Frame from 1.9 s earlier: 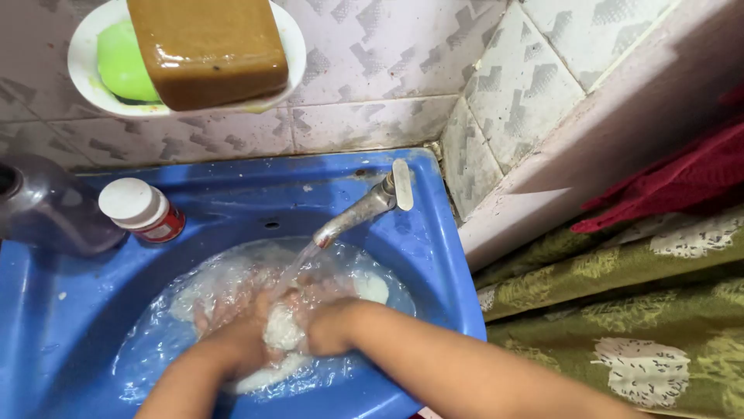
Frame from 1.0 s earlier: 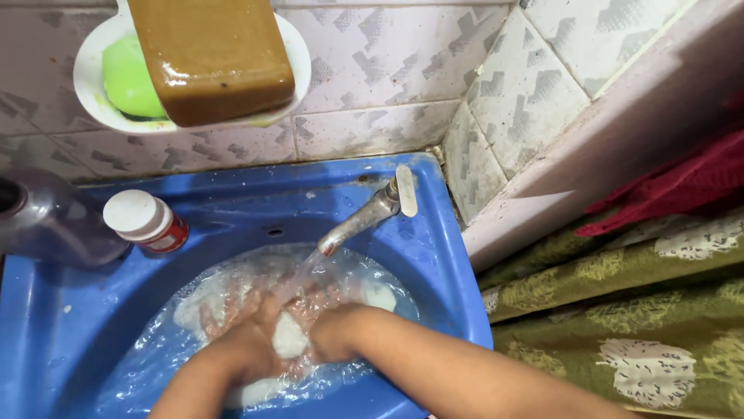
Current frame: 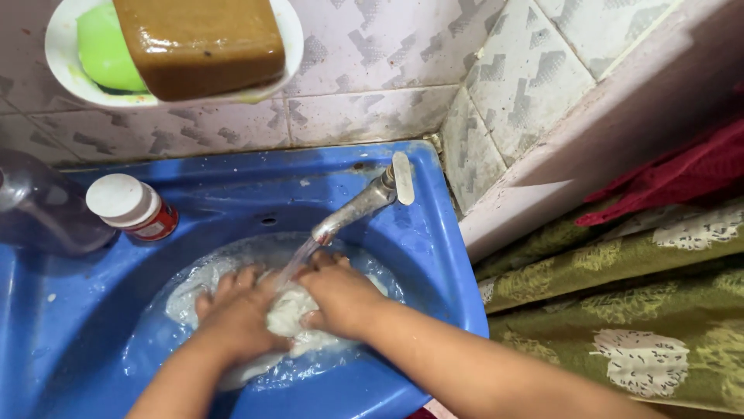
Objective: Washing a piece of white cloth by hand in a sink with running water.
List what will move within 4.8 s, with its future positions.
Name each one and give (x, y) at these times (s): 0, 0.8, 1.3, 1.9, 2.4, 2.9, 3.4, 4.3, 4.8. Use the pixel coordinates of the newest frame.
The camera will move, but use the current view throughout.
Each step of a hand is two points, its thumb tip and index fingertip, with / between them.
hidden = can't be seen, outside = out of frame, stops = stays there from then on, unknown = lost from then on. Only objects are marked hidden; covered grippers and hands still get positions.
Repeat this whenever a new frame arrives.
white cloth with mesh: (287, 314) (283, 323) (282, 317) (273, 307) (265, 312) (253, 300) (257, 298) (264, 295) (275, 301)
left hand: (287, 354)/(286, 270) (291, 351)/(275, 266) (288, 347)/(290, 259) (290, 338)/(275, 265) (282, 347)/(269, 263) (296, 333)/(268, 276) (303, 326)/(272, 283) (300, 326)/(275, 268) (283, 327)/(267, 258)
right hand: (308, 324)/(298, 281) (298, 324)/(285, 281) (297, 353)/(290, 269) (306, 314)/(297, 281) (285, 279)/(319, 265) (270, 267)/(282, 268) (268, 261)/(279, 252) (285, 275)/(304, 238) (291, 299)/(291, 277)

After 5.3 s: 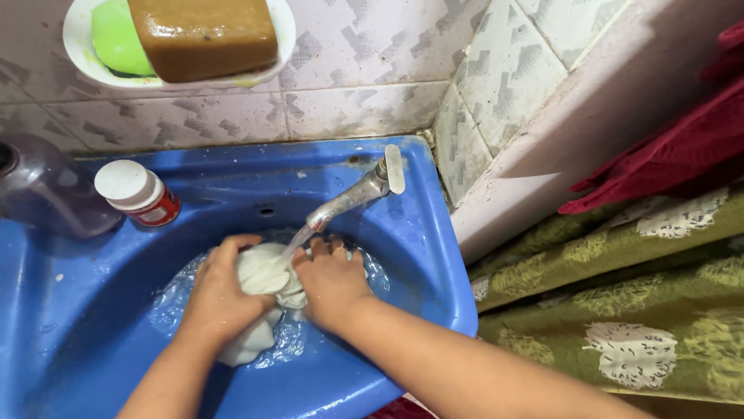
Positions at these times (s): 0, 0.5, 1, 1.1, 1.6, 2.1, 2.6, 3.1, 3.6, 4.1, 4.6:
white cloth with mesh: (265, 289) (273, 264) (232, 255) (212, 255) (122, 263) (134, 268) (156, 266) (274, 254) (294, 252) (253, 241) (276, 238)
left hand: (269, 298)/(254, 241) (288, 273)/(253, 224) (260, 277)/(218, 227) (235, 273)/(184, 228) (166, 258)/(67, 251) (175, 265)/(87, 266) (195, 265)/(119, 254) (228, 214)/(288, 222) (261, 221)/(271, 209) (197, 212)/(242, 207) (282, 227)/(268, 209)
right hand: (308, 305)/(301, 253) (304, 249)/(295, 228) (251, 252)/(254, 205) (257, 279)/(260, 225) (271, 317)/(256, 282) (313, 295)/(294, 261) (265, 267)/(258, 254) (275, 235)/(280, 190) (282, 210)/(294, 216) (245, 252)/(275, 188) (285, 197)/(287, 214)

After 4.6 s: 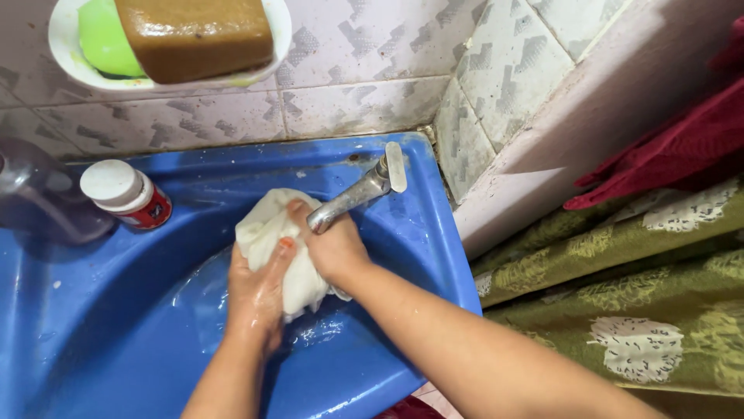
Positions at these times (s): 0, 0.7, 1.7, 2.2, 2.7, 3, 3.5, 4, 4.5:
white cloth with mesh: (282, 250) (272, 263) (288, 270) (289, 258) (312, 270) (327, 279) (313, 270) (321, 266) (333, 279)
left hand: (289, 240)/(274, 221) (245, 245)/(252, 236) (278, 223)/(281, 216) (258, 224)/(288, 207) (298, 227)/(264, 212) (310, 222)/(305, 206) (242, 213)/(277, 213) (306, 226)/(285, 206) (323, 226)/(326, 217)
right hand: (291, 208)/(294, 225) (304, 219)/(298, 230) (318, 220)/(299, 230) (293, 257)/(293, 214) (311, 248)/(298, 237) (327, 216)/(298, 226) (315, 263)/(318, 221) (305, 226)/(300, 227) (327, 232)/(306, 243)

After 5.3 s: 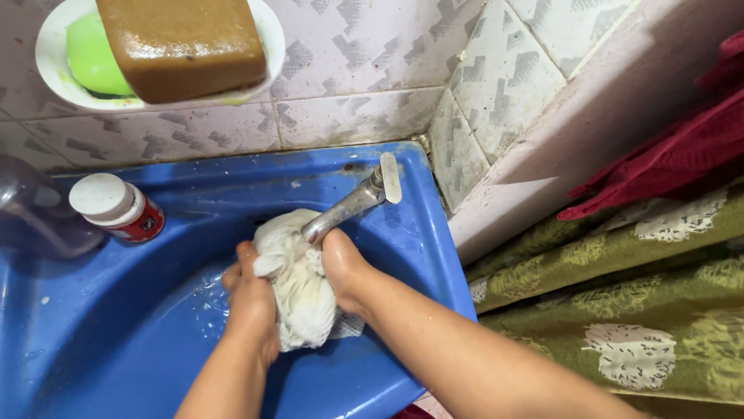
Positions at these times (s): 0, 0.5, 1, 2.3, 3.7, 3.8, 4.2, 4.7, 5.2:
white cloth with mesh: (296, 279) (271, 284) (254, 280) (262, 270) (312, 273) (312, 282) (279, 287) (271, 287) (248, 296)
left hand: (244, 242)/(258, 257) (265, 253)/(279, 241) (211, 264)/(238, 240) (232, 255)/(222, 253) (294, 242)/(295, 222) (280, 242)/(287, 234) (222, 260)/(273, 247) (244, 271)/(254, 249) (198, 245)/(233, 229)
right hand: (308, 231)/(278, 238) (267, 282)/(262, 264) (295, 268)/(336, 244) (283, 264)/(282, 243) (320, 257)/(311, 227) (313, 247)/(305, 231) (287, 236)/(262, 243) (289, 250)/(299, 242) (270, 298)/(267, 245)

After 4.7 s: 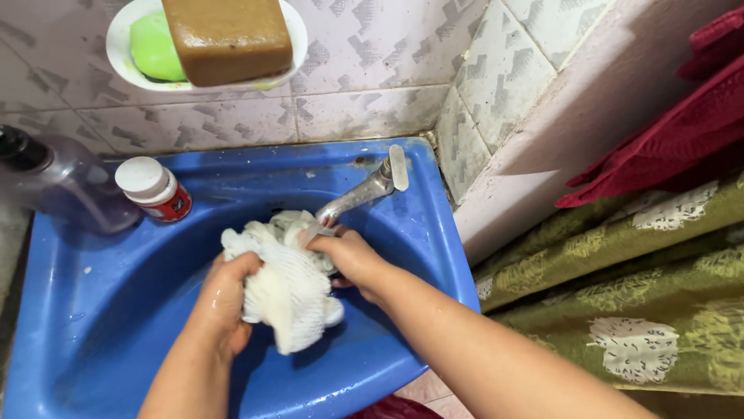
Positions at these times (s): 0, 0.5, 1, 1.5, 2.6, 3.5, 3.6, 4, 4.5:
white cloth with mesh: (285, 279) (263, 287) (285, 269) (291, 286) (156, 279) (156, 290) (180, 285) (274, 273) (304, 267)
left hand: (260, 262)/(269, 243) (218, 236)/(251, 223) (227, 233)/(212, 230) (313, 318)/(296, 244) (138, 285)/(150, 253) (142, 294)/(152, 254) (165, 289)/(177, 258) (253, 260)/(288, 247) (302, 240)/(295, 228)
right hand: (303, 244)/(311, 239) (284, 289)/(282, 239) (306, 232)/(302, 213) (292, 225)/(268, 238) (274, 272)/(265, 268) (276, 288)/(290, 267) (263, 270)/(265, 268) (290, 229)/(269, 230) (313, 240)/(308, 223)

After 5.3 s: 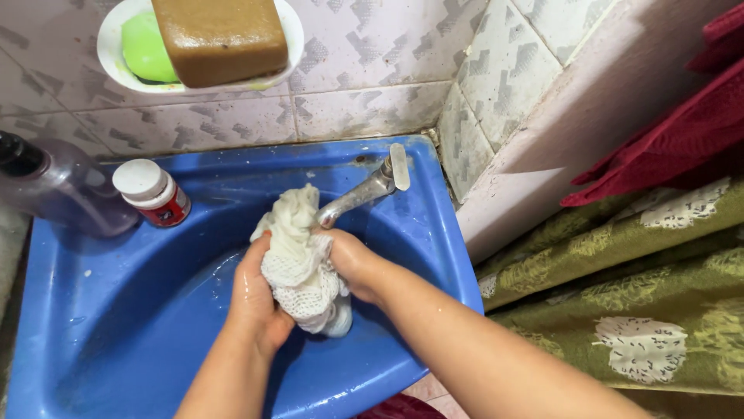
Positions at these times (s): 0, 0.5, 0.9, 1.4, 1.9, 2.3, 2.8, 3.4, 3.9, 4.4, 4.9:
white cloth with mesh: (300, 262) (291, 256) (293, 274) (296, 267) (279, 257) (284, 255) (316, 267) (319, 269) (285, 296) (247, 353) (248, 336)
metal tap handle: (399, 166) (399, 166) (399, 166) (399, 166) (399, 166) (399, 166) (417, 162) (415, 156) (390, 168) stops
left hand: (266, 230)/(301, 225) (254, 233)/(277, 215) (260, 245)/(286, 244) (273, 233)/(297, 232) (251, 230)/(273, 222) (284, 237)/(292, 229) (324, 255)/(334, 244) (319, 264)/(329, 252) (280, 290)/(297, 274) (262, 351)/(288, 323) (293, 338)/(268, 319)
right hand: (306, 232)/(284, 239) (317, 232)/(284, 244) (302, 268)/(298, 239) (297, 222)/(290, 225) (286, 235)/(309, 209) (306, 248)/(320, 204) (367, 193)/(353, 160) (397, 188)/(383, 178) (340, 217)/(323, 195) (262, 329)/(197, 299) (274, 324)/(257, 267)

